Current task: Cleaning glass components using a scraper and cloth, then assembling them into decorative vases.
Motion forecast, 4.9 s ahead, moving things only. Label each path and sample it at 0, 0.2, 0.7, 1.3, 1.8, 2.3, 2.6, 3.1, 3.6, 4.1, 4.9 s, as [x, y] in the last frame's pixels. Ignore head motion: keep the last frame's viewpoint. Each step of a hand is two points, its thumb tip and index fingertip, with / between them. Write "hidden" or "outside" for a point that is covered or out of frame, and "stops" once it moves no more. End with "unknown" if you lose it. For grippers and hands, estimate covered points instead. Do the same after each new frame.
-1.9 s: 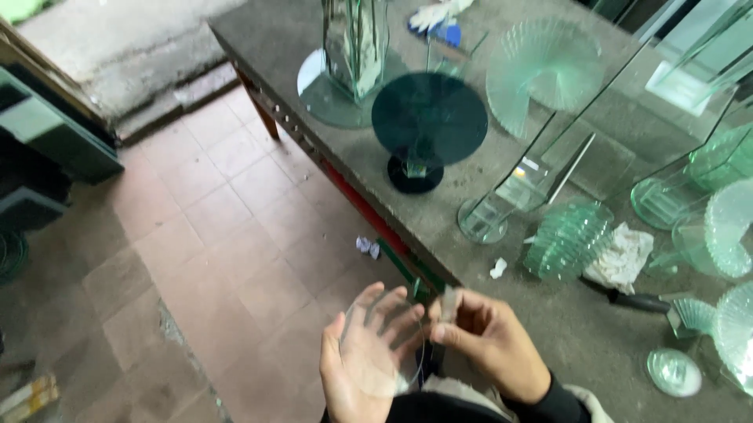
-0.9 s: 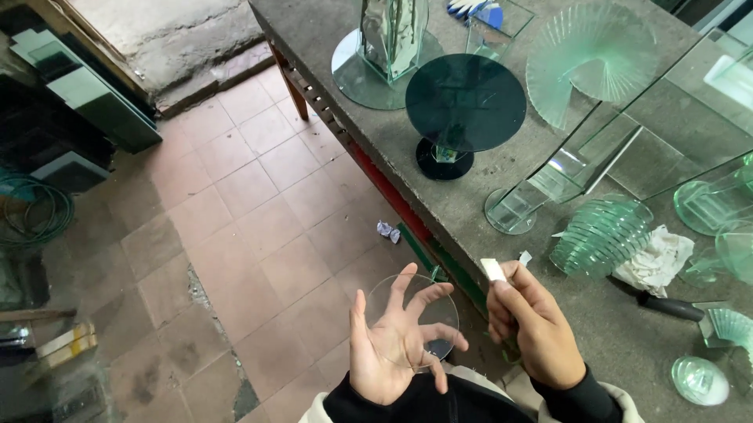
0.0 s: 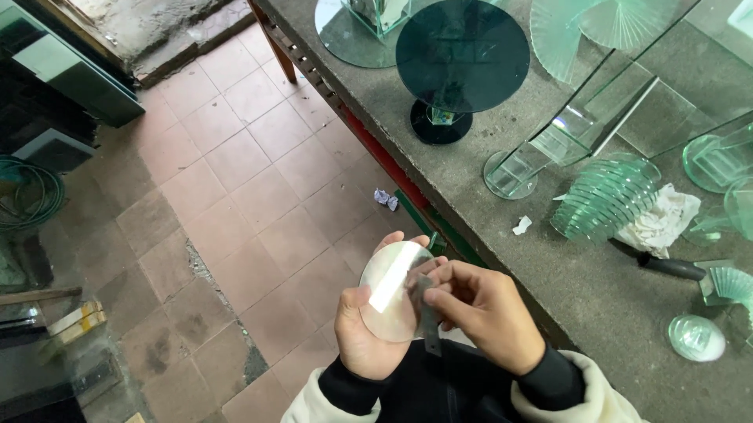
flat metal scraper blade: [428, 314] [422, 309] [424, 304] [426, 305] [423, 309] [420, 303] [421, 299] [409, 303] [424, 297] [419, 300] [409, 315]
left hand: [368, 288]/[400, 238] [366, 282]/[402, 237] [366, 281]/[399, 240] [360, 285]/[395, 239] [363, 282]/[398, 240] [360, 277]/[396, 238] [361, 275]/[397, 236] [363, 272]/[399, 236] [357, 271]/[399, 234] [363, 274]/[406, 238] [370, 274]/[412, 243]
right hand: [426, 291]/[432, 299] [423, 285]/[435, 302] [423, 283]/[441, 300] [425, 280]/[435, 293] [422, 282]/[429, 291] [420, 272]/[425, 279] [415, 279]/[420, 286] [414, 278]/[418, 289] [426, 269]/[430, 279] [424, 283]/[432, 290] [421, 287]/[425, 293]

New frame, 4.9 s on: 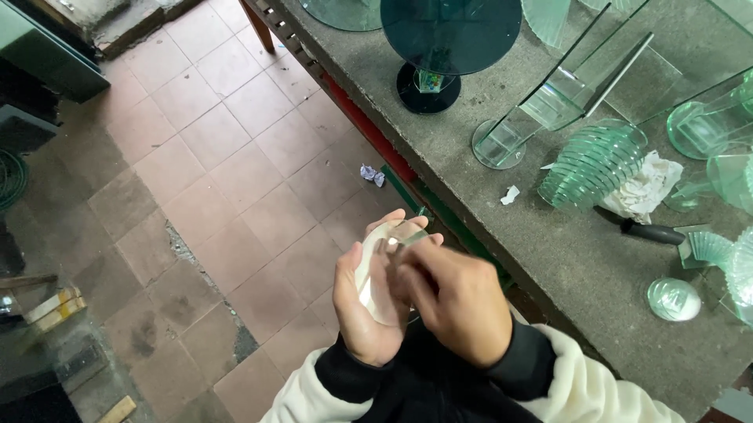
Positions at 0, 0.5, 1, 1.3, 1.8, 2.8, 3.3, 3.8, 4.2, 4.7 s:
flat metal scraper blade: [398, 288] [408, 279] [420, 268] [402, 281] [422, 275] [410, 284] [441, 269] [426, 267] [407, 269] [410, 264]
right hand: [409, 259]/[413, 265] [410, 252]/[413, 259] [408, 253]/[412, 263] [408, 255]/[414, 263] [419, 252]/[425, 260] [415, 258]/[429, 273] [438, 246]/[446, 262] [418, 247]/[426, 255] [416, 248]/[419, 250] [411, 264]/[411, 272]

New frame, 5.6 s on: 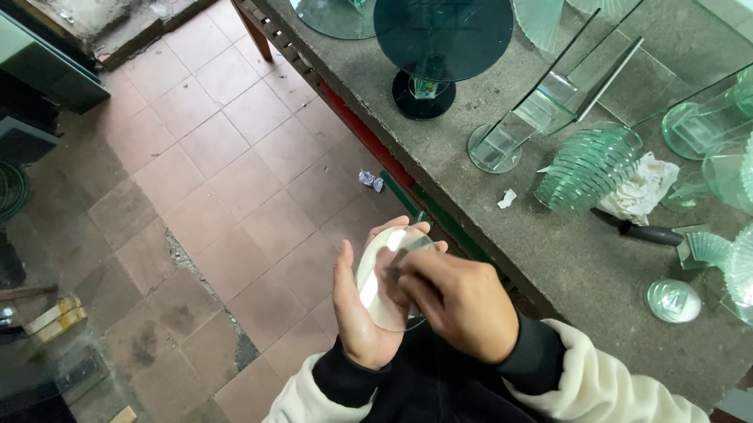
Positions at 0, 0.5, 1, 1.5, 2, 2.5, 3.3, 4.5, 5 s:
clear round glass disc: [394, 278] [390, 278] [386, 281] [386, 280] [383, 281] [385, 279] [363, 262] [379, 274] [377, 280]
flat metal scraper blade: [401, 286] [409, 291] [410, 293] [406, 290] [428, 282] [418, 286] [438, 301] [405, 281] [396, 287]
left hand: [345, 240]/[402, 221] [351, 258]/[393, 223] [345, 264]/[384, 226] [343, 262]/[385, 227] [331, 260]/[380, 224] [346, 263]/[386, 226] [308, 259]/[353, 202] [339, 282]/[385, 208] [335, 291]/[385, 215]
right hand: [405, 272]/[409, 276] [412, 269]/[428, 284] [413, 269]/[430, 283] [409, 266]/[424, 281] [428, 260]/[438, 272] [414, 268]/[430, 282] [433, 267]/[409, 271] [406, 261]/[423, 278] [404, 267]/[412, 277]

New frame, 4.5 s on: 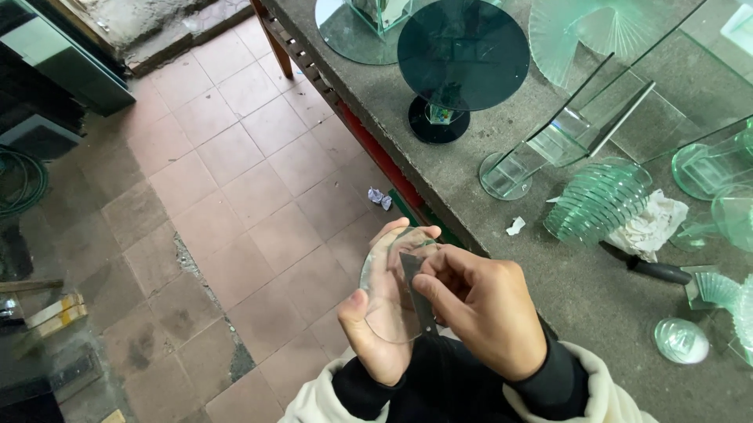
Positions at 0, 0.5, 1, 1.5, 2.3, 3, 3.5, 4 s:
clear round glass disc: [395, 286] [394, 292] [396, 291] [395, 292] [402, 291] [402, 287] [410, 289] [412, 288]
flat metal scraper blade: [419, 295] [409, 301] [421, 298] [430, 294] [421, 298] [414, 305] [418, 290] [436, 277]
left hand: [358, 291]/[404, 223] [354, 299]/[404, 230] [356, 297]/[404, 230] [359, 298]/[406, 231] [364, 290]/[413, 229] [369, 284]/[417, 226] [374, 276]/[426, 230] [365, 272]/[425, 233]

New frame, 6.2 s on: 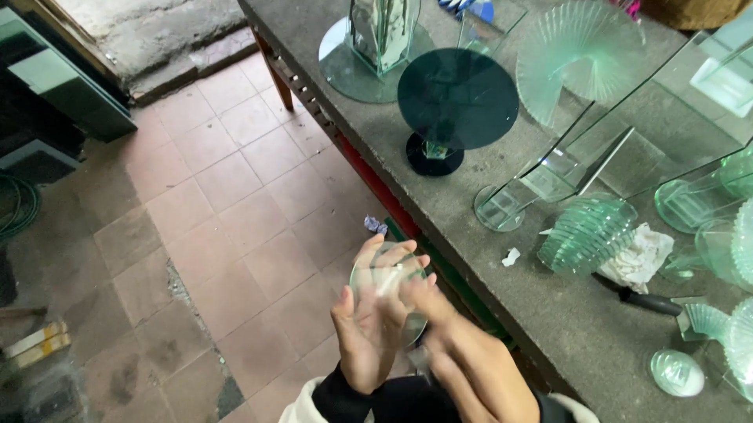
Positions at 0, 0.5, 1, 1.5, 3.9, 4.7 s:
clear round glass disc: [387, 294] [375, 287] [376, 290] [386, 293] [535, 317] [564, 360]
flat metal scraper blade: [424, 362] [413, 409] [456, 318] [469, 327] [604, 333] [632, 348]
left hand: [347, 288]/[384, 238] [324, 280]/[372, 232] [324, 279]/[376, 235] [327, 273]/[384, 234] [543, 310]/[527, 287] [574, 374]/[586, 344]
right hand: [428, 375]/[397, 320] [420, 401]/[412, 404] [470, 321]/[455, 337] [489, 327]/[476, 341] [604, 347]/[600, 329] [587, 382]/[570, 371]

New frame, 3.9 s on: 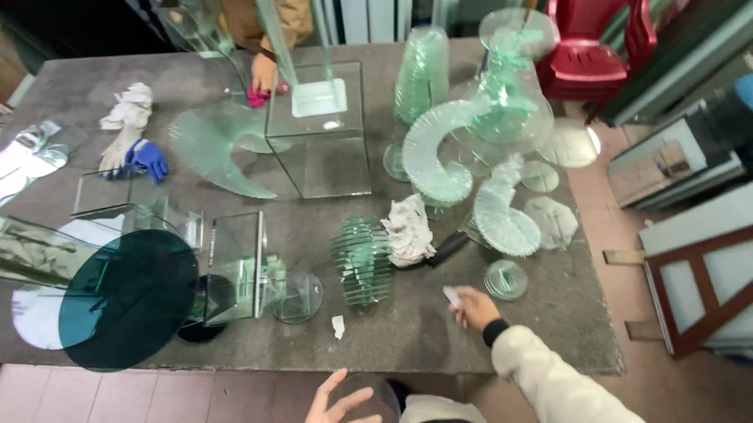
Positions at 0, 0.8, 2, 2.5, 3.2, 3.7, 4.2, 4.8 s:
clear round glass disc: [362, 403] [432, 381] [511, 333] [494, 330] [477, 300] [459, 266] [472, 260] [458, 270]
flat metal scraper blade: [453, 298] [474, 292] [474, 292] [474, 292] [474, 292] [474, 292] [474, 292] hidden
left hand: [349, 409]/[348, 368] [435, 401]/[432, 350] unknown
right hand: [465, 306]/[453, 294] [460, 375]/[451, 371] [536, 327]/[531, 323] [514, 317]/[510, 313] [499, 285]/[489, 291] [478, 267]/[467, 257] [496, 262]/[481, 252] [483, 270]/[465, 262]

